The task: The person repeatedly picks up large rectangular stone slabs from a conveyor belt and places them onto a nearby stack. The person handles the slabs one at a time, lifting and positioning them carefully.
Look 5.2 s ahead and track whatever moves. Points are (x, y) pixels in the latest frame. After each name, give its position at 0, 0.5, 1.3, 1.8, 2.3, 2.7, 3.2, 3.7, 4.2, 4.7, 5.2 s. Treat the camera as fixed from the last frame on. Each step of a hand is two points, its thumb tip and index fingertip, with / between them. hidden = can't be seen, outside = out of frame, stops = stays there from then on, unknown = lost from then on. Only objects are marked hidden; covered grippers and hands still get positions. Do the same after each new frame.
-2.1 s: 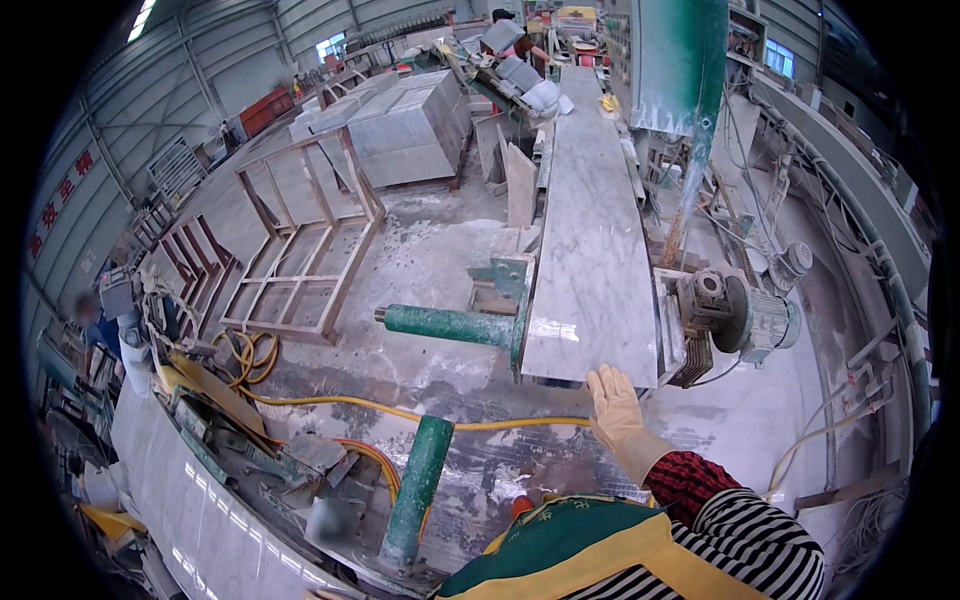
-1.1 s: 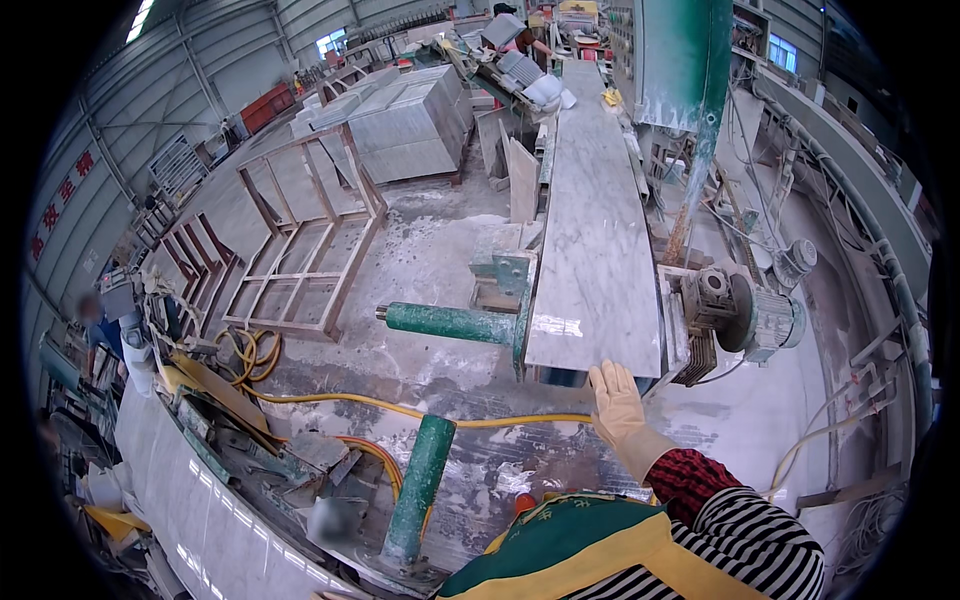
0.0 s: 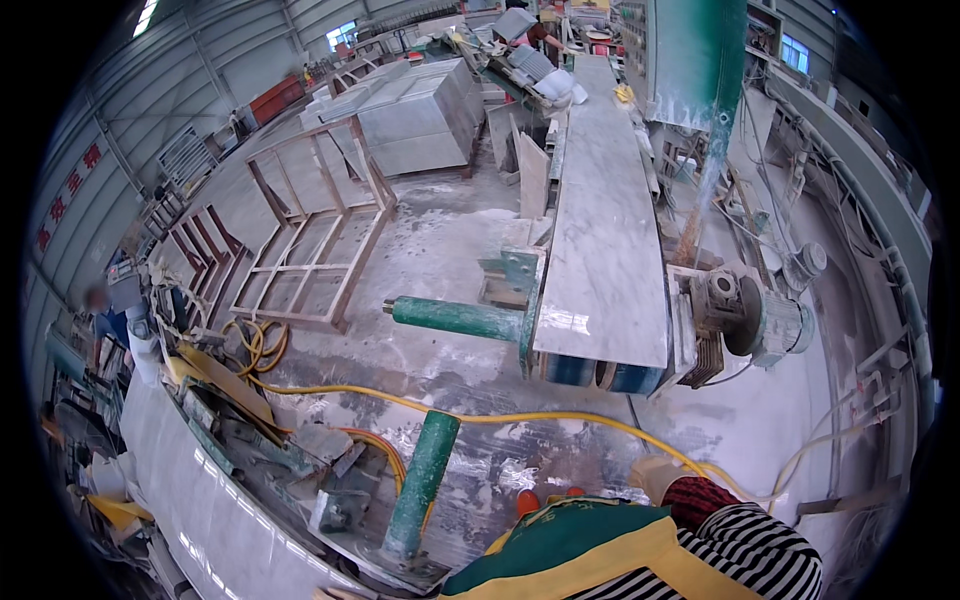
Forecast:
left hand: (327, 588)/(321, 590) (334, 594)/(321, 595) outside outside outside outside outside outside outside outside outside
right hand: (634, 481)/(636, 478) (604, 476)/(607, 473) (612, 456)/(612, 449) (605, 492)/(602, 485) (531, 535)/(525, 526) (397, 584)/(374, 570) (357, 596)/(333, 578) outside/(330, 586) (355, 580)/(340, 565) outside/(348, 599) outside

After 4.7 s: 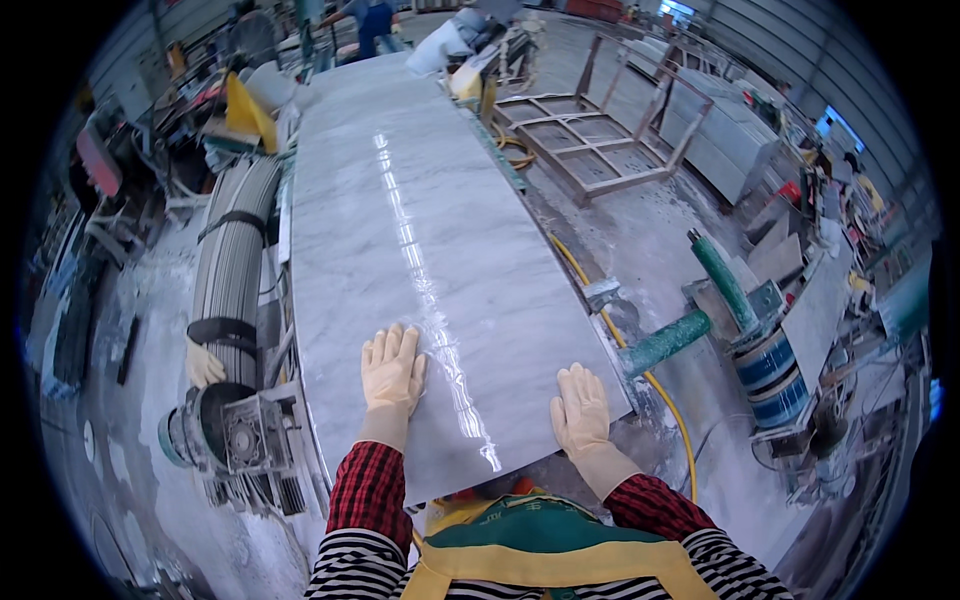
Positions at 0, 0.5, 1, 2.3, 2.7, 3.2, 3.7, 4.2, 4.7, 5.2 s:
grey-white marble slab: (468, 382) (468, 382) (468, 382) (468, 382) (468, 382) (468, 382) (468, 382) (487, 412) stops
left hand: (420, 360)/(412, 334) (421, 356)/(416, 328) (421, 359)/(416, 331) (421, 365)/(418, 338) (422, 367)/(418, 341) (421, 367)/(418, 349) (420, 372)/(418, 353) (418, 357)/(409, 365) stops
right hand: (557, 401)/(566, 374) (558, 403)/(559, 374) (563, 401)/(561, 377) (570, 404)/(567, 384) (572, 406)/(570, 387) (573, 408)/(571, 390) (574, 412)/(572, 394) (576, 415)/(576, 397) stops

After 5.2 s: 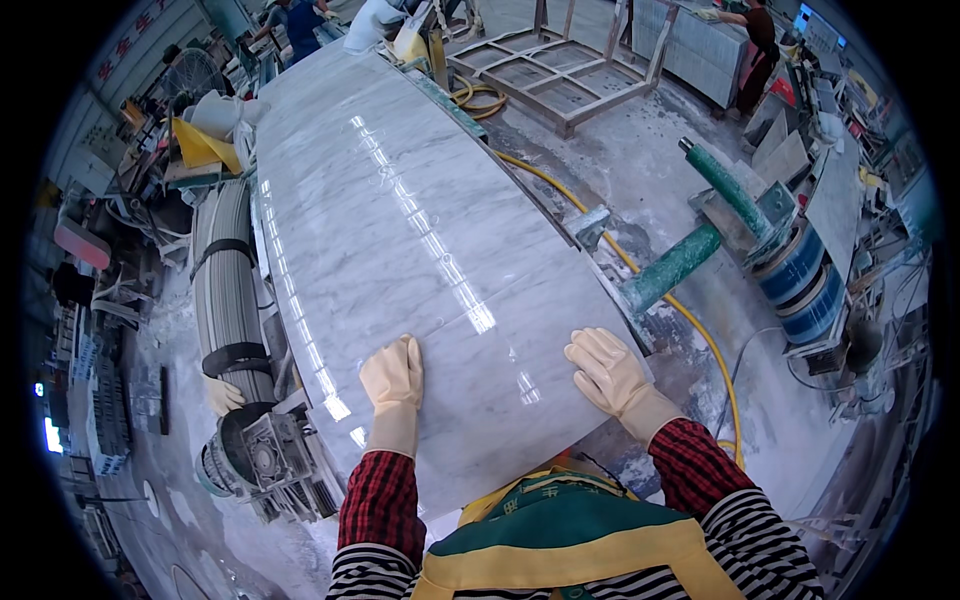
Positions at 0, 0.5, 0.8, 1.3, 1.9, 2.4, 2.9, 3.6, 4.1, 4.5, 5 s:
grey-white marble slab: (487, 387) (489, 389) (490, 388) (496, 394) (505, 402) (504, 391) (539, 389) (741, 295) (777, 319) (776, 316) (781, 304)
left hand: (412, 341)/(406, 352) (412, 344)/(408, 354) (413, 345)/(409, 356) (415, 347)/(411, 355) (418, 349)/(413, 357) (420, 354)/(414, 354) (448, 369)/(427, 366) (677, 272)/(659, 289) (756, 285)/(735, 290) (755, 276)/(742, 281) (755, 267)/(747, 274)
right hand: (583, 372)/(577, 354) (584, 376)/(578, 357) (585, 377)/(579, 358) (587, 379)/(582, 362) (601, 430)/(601, 411) (560, 443)/(542, 440) (559, 465)/(557, 446) (781, 341)/(773, 327) (811, 330)/(814, 331) (811, 323)/(804, 340) (816, 317)/(807, 329)

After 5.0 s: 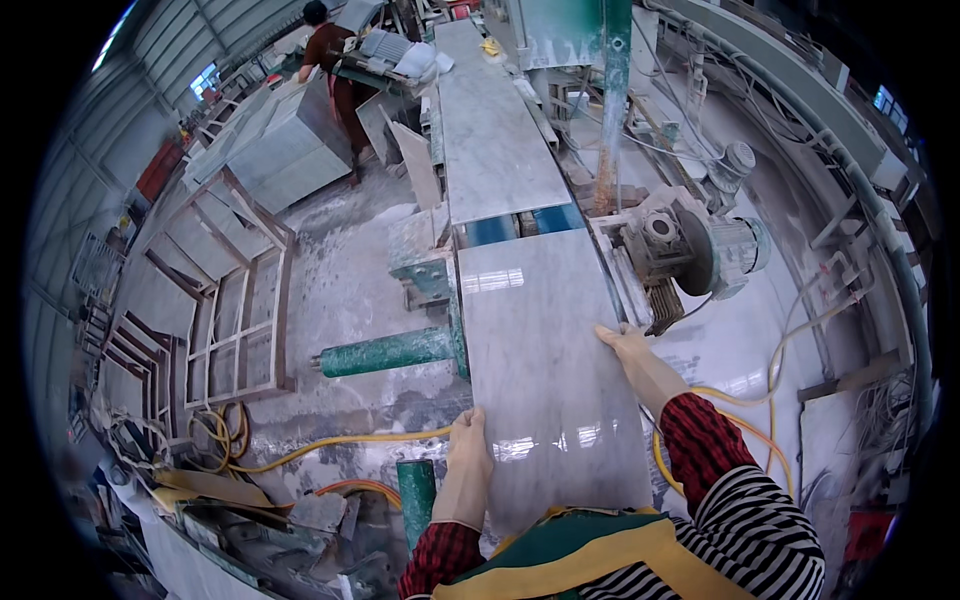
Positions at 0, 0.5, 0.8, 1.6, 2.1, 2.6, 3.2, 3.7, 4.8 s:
grey-white marble slab: (549, 367) (548, 347) (543, 333) (544, 323) (540, 318) (538, 309) stops
left hand: (480, 407)/(484, 411) (494, 455)/(509, 454) (487, 433)/(497, 431) (483, 418)/(495, 415) (481, 412)/(492, 410) (480, 408)/(489, 407) (492, 401)/(506, 401) (493, 393)/(503, 394) (365, 521)/(358, 514)
right hand: (597, 325)/(604, 328) (614, 418)/(608, 408) (606, 398)/(607, 391) (605, 380)/(604, 381) (603, 372)/(600, 373) (600, 367)/(599, 368) (607, 362)/(606, 363) (603, 353)/(598, 353) (559, 395)/(532, 372)

